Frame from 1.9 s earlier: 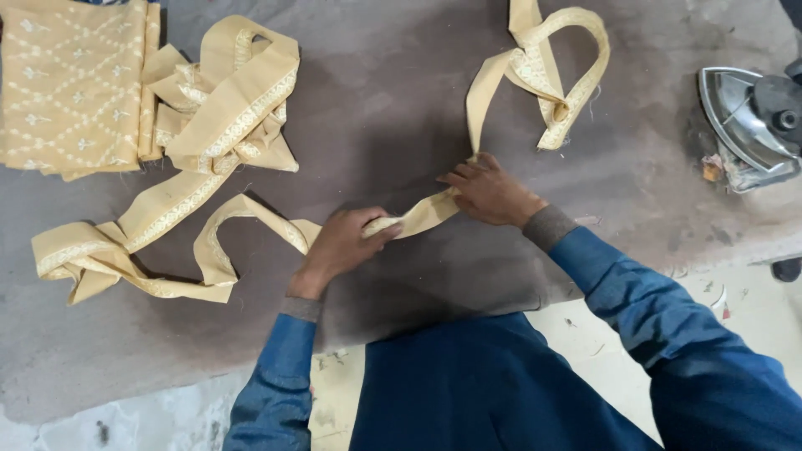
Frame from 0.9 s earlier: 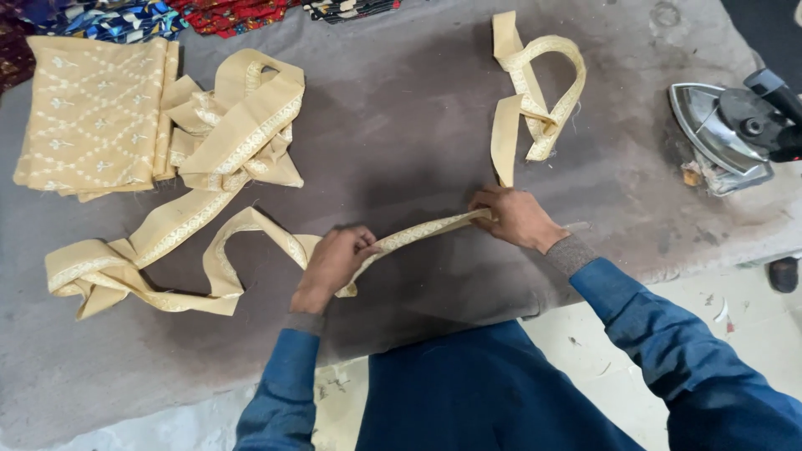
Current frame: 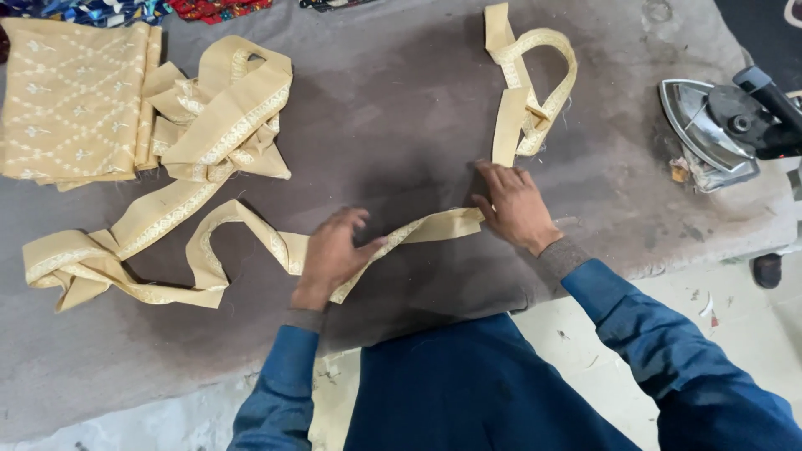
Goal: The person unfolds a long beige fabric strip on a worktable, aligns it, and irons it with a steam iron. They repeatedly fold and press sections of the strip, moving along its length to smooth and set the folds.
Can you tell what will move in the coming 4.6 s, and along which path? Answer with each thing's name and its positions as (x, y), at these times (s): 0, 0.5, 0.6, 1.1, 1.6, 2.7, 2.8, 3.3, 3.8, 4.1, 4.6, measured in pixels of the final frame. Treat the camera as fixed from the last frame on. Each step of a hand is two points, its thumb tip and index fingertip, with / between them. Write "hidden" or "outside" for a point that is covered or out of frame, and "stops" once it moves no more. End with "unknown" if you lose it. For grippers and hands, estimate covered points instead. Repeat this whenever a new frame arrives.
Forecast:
long beige fabric strip with embroidered trim: (401, 236) (398, 253) (399, 250) (405, 234) (375, 254) (376, 171) (376, 161) (368, 244) (368, 250) (366, 266) (358, 264)
left hand: (388, 244)/(365, 219) (369, 241)/(368, 230) (374, 244)/(367, 229) (376, 242)/(380, 235) (333, 241)/(309, 251) (272, 227)/(269, 210) (252, 218)/(254, 202) (285, 258)/(273, 260) (353, 253)/(353, 248) (335, 263)/(336, 266) (431, 243)/(433, 219)
right hand: (474, 202)/(478, 170) (485, 216)/(486, 205) (493, 201)/(492, 190) (476, 195)/(468, 181) (450, 232)/(467, 268) (591, 83)/(601, 77) (602, 72)/(610, 65) (536, 189)/(535, 177) (514, 204)/(523, 192) (513, 220)/(518, 206) (508, 219)/(511, 211)

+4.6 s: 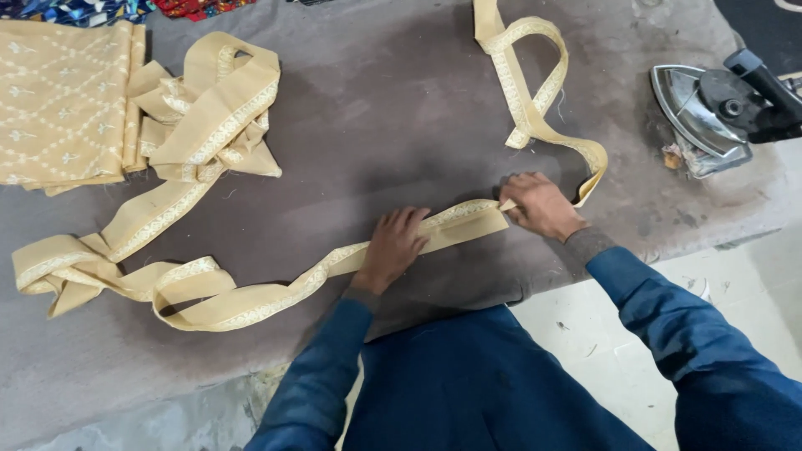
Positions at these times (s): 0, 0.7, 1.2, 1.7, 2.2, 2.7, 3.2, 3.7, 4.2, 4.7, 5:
left hand: (424, 234)/(426, 210) (442, 229)/(437, 215) (464, 219)/(458, 215) (462, 219)/(458, 220) (469, 220)/(467, 210) (470, 216)/(465, 214) (469, 211)/(467, 208) (463, 224)/(472, 218) (464, 226)/(476, 215) (467, 223)/(479, 211) (465, 216)/(482, 199)
right hand: (500, 209)/(503, 201) (495, 213)/(499, 202) (499, 212)/(495, 199) (498, 212)/(496, 208) (499, 213)/(496, 209) (501, 215)/(500, 207) (497, 209)/(498, 203) (499, 211)/(498, 204) (502, 206)/(497, 198) (507, 196)/(505, 190) (507, 186)/(507, 182)

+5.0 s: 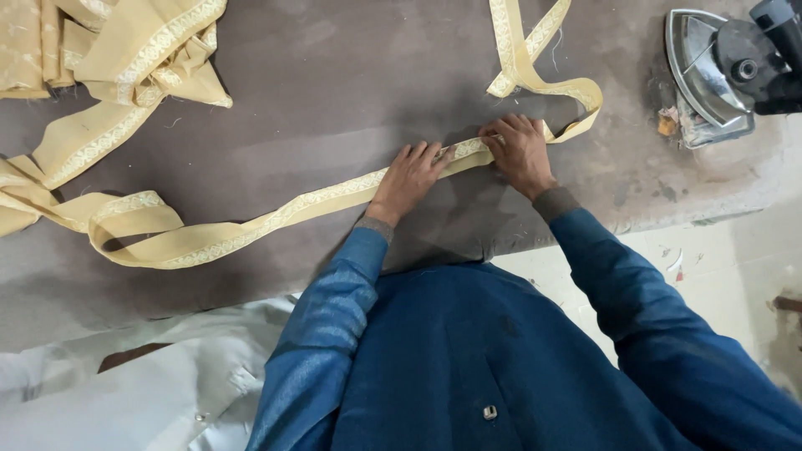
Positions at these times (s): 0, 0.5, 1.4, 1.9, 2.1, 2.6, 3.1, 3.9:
long beige fabric strip with embroidered trim: (316, 203) (315, 205) (317, 196) (325, 192) stops
right hand: (483, 139)/(483, 134) (481, 135)/(485, 132) (516, 149)/(508, 143) (563, 116)/(556, 99) (555, 53)/(588, 28) outside (557, 103)/(552, 86) (538, 62)/(505, 53)

